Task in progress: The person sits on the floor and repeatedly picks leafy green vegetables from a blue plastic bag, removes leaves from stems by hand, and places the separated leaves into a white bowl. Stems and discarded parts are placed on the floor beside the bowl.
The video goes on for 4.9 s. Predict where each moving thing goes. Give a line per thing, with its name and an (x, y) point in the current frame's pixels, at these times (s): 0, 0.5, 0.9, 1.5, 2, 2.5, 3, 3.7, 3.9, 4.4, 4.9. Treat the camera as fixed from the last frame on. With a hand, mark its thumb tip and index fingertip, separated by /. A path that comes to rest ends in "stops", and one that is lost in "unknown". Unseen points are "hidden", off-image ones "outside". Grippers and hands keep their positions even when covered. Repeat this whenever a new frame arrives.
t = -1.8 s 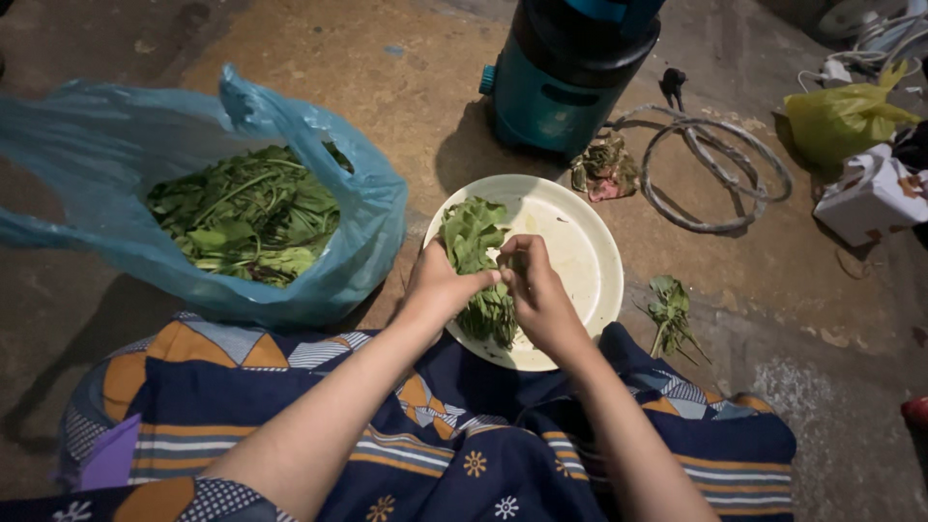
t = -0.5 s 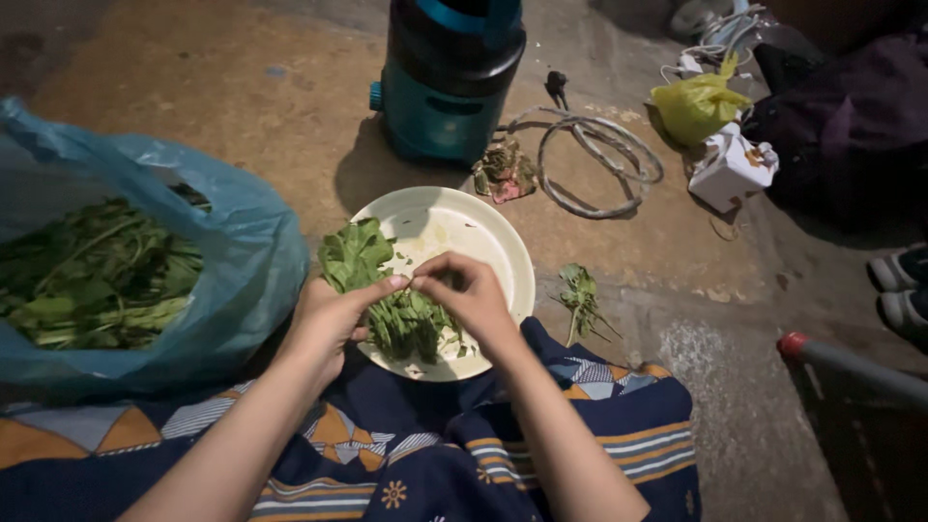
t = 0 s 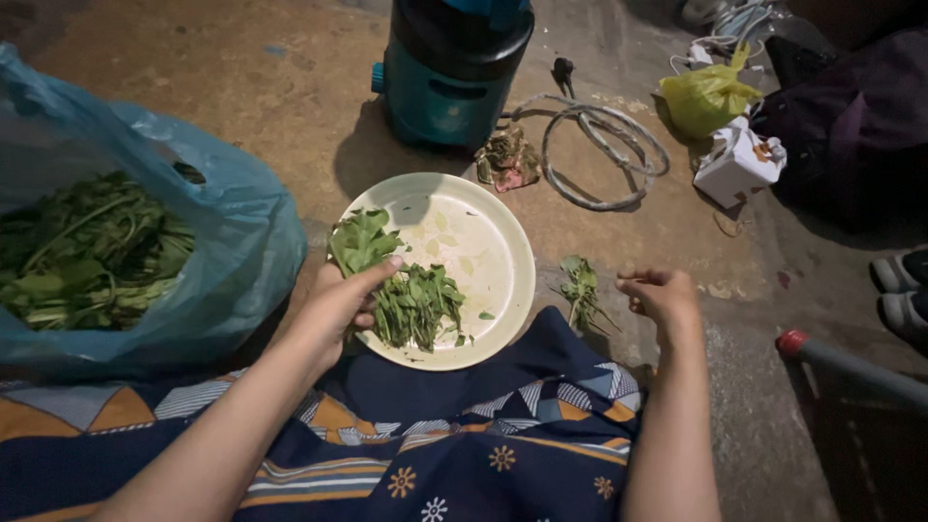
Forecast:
large bunch of green leaves: (362, 244) (280, 262) (151, 339) (340, 251) (348, 244) (345, 251) (463, 227) (434, 256) (441, 251) stops
small bunch of leafy sprigs: hidden hidden hidden hidden hidden hidden hidden hidden hidden (368, 269) (355, 249)
left hand: (398, 267)/(388, 272) (378, 236)/(389, 252) (380, 239)/(412, 266) (384, 247)/(393, 299) (391, 255)/(418, 302) (408, 251)/(430, 278) (362, 242)/(336, 241) (350, 241)/(328, 243) (346, 242)/(328, 243) (359, 248)/(362, 248) (368, 252)/(392, 254)
right hand: (621, 283)/(624, 278) (484, 257)/(469, 226) (396, 306)/(395, 272) (393, 296)/(398, 281) (394, 300)/(405, 273) (407, 286)/(410, 266) (487, 244)/(504, 225) (466, 274)/(477, 269) (436, 293)/(450, 289) (447, 269)/(449, 274) (399, 274)/(394, 280)

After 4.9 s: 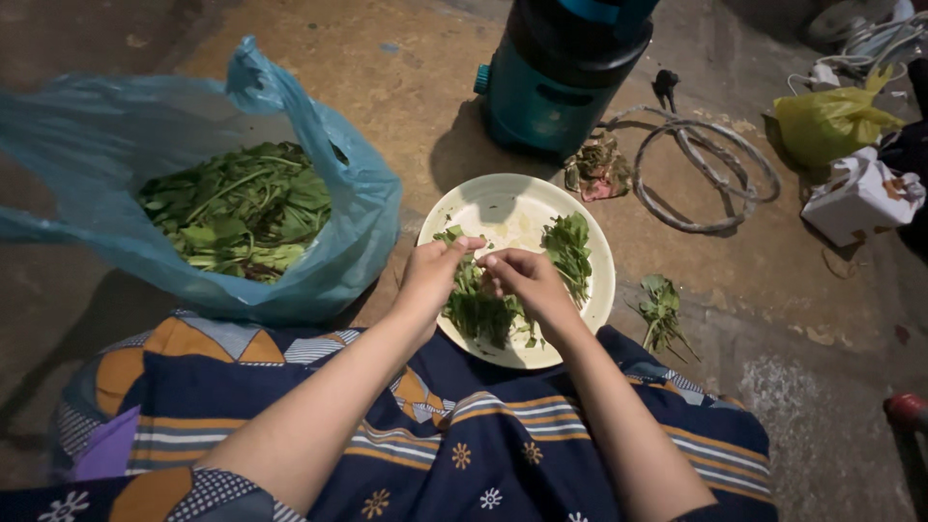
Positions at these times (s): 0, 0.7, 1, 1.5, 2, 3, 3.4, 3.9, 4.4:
small bunch of leafy sprigs: (451, 236) (443, 236) (470, 250) (458, 249) (472, 258) (454, 252) (450, 244) (454, 240) (460, 247)
left hand: (463, 240)/(482, 245) (463, 238)/(464, 248) (497, 254)/(502, 263) (493, 279)/(476, 250) (500, 294)/(479, 239) (491, 252)/(464, 240) (461, 238)/(474, 239) (474, 244)/(476, 250) (495, 270)/(483, 251)
right hand: (488, 264)/(481, 269) (515, 271)/(516, 272) (521, 269)/(514, 263) (520, 261)/(504, 254) (516, 266)/(510, 259) (654, 264)/(653, 266) (558, 287)/(569, 282) (510, 302)/(516, 301) (505, 286)/(502, 287)

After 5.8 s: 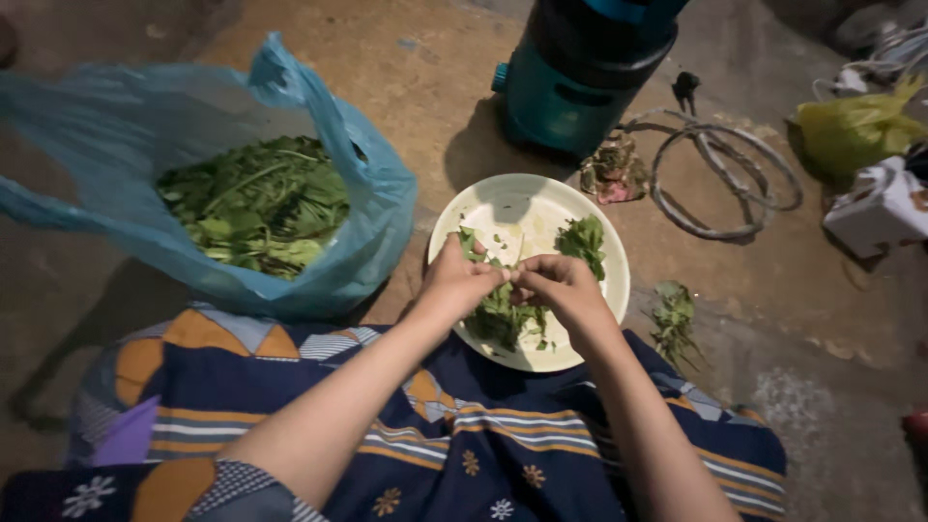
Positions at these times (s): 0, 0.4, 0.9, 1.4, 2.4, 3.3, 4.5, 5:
small bunch of leafy sprigs: (470, 246) (458, 234) (459, 231) (434, 228) (463, 235) (460, 230) (500, 272) (492, 263)
left hand: (505, 270)/(479, 245) (498, 261)/(478, 243) (494, 260)/(473, 239) (475, 240)/(455, 233) (485, 246)/(494, 240) (482, 240)/(486, 238) (519, 298)/(509, 295) (517, 283)/(512, 283)
right hand: (516, 272)/(512, 278) (514, 274)/(510, 277) (508, 274)/(502, 278) (549, 287)/(544, 285) (495, 278)/(495, 270) (707, 334)/(713, 323) (567, 241)/(563, 236) (531, 283)/(529, 260)

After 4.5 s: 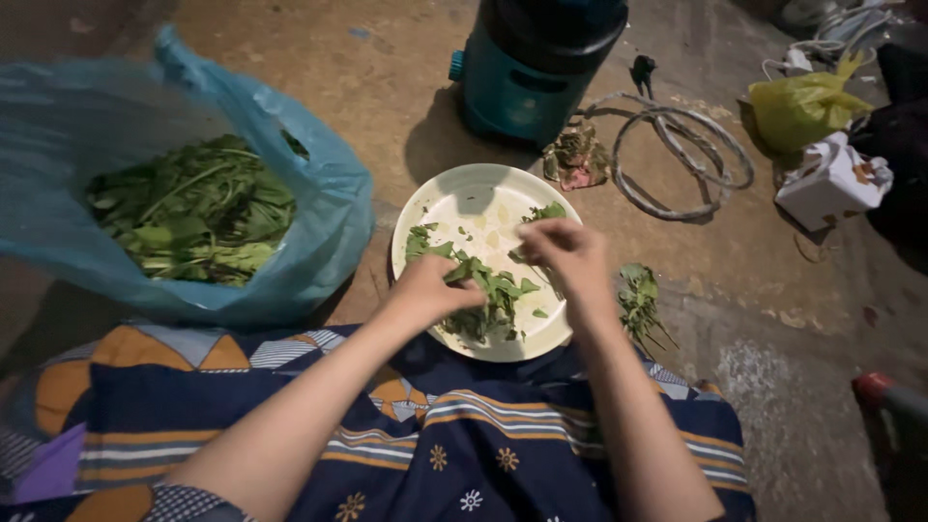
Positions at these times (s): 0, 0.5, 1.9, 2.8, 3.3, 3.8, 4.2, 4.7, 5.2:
small bunch of leafy sprigs: (460, 271) (451, 262) (429, 250) (425, 242) (442, 258) (432, 241) (410, 220) (415, 218) (433, 230)
left hand: (480, 297)/(471, 294) (477, 282)/(473, 282) (422, 219)/(459, 246) (443, 245)/(454, 239) (439, 231)/(464, 245) (452, 252)/(469, 251) (418, 230)/(442, 236) (420, 237)/(428, 248) (437, 243)/(459, 256)
right hand: (525, 237)/(521, 232) (490, 281)/(488, 257) (486, 297)/(495, 294) (455, 294)/(451, 288) (476, 298)/(474, 302) (463, 297)/(460, 298) (505, 286)/(507, 273) (503, 292)/(495, 276) (518, 287)/(515, 275)

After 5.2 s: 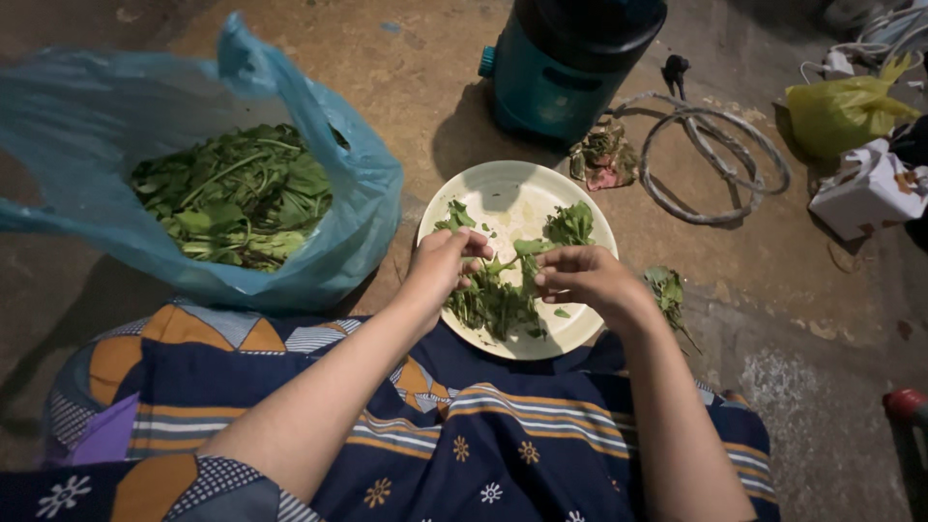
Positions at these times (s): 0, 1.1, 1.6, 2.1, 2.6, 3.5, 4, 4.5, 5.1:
small bunch of leafy sprigs: (458, 219) (486, 244) (480, 241) (477, 235) (460, 236) (430, 215) (440, 212) (437, 210) (480, 232)
left hand: (462, 232)/(482, 245) (503, 267)/(503, 269) (498, 267)/(498, 262) (494, 259)/(499, 253) (471, 245)/(491, 260) (439, 225)/(453, 230) (449, 225)/(465, 231) (446, 223)/(467, 227) (479, 242)/(498, 249)
right hand: (541, 279)/(538, 267) (527, 272)/(520, 278) (542, 251)/(527, 248) (507, 269)/(503, 260) (517, 247)/(520, 238) (510, 302)/(489, 292) (478, 319)/(465, 308) (519, 253)/(518, 249) (495, 260)/(485, 261)

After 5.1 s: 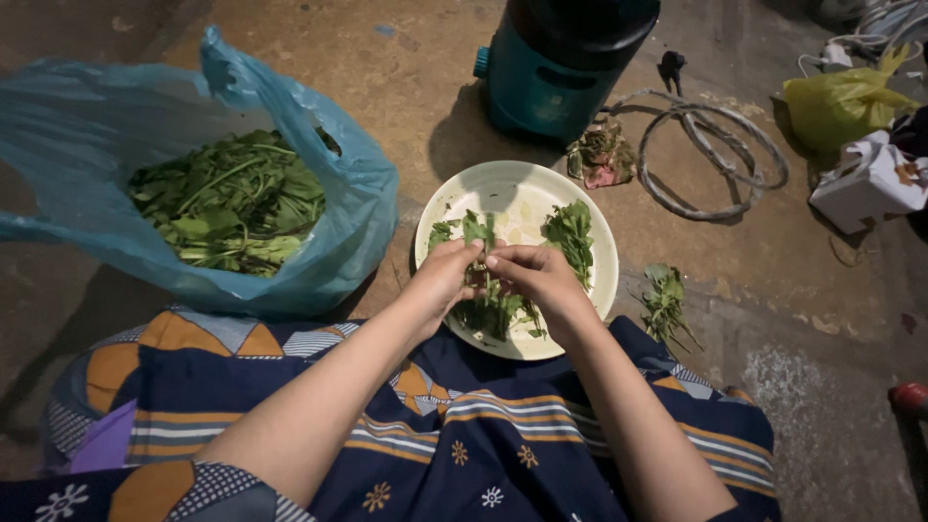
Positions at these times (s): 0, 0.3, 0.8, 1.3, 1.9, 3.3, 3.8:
small bunch of leafy sprigs: (477, 233) (474, 230) (453, 215) (456, 217) (448, 214) (438, 219) (433, 218)
left hand: (476, 243)/(496, 250) (475, 242)/(492, 250) (454, 226)/(474, 233) (456, 229)/(475, 234) (448, 225)/(467, 229) (459, 224)/(452, 240) (454, 228)/(474, 235)
right hand: (492, 261)/(483, 262) (491, 263)/(481, 264) (485, 298)/(479, 292) (482, 276)/(483, 274) (528, 259)/(524, 257) (550, 288)/(553, 275) (534, 271)/(541, 269)

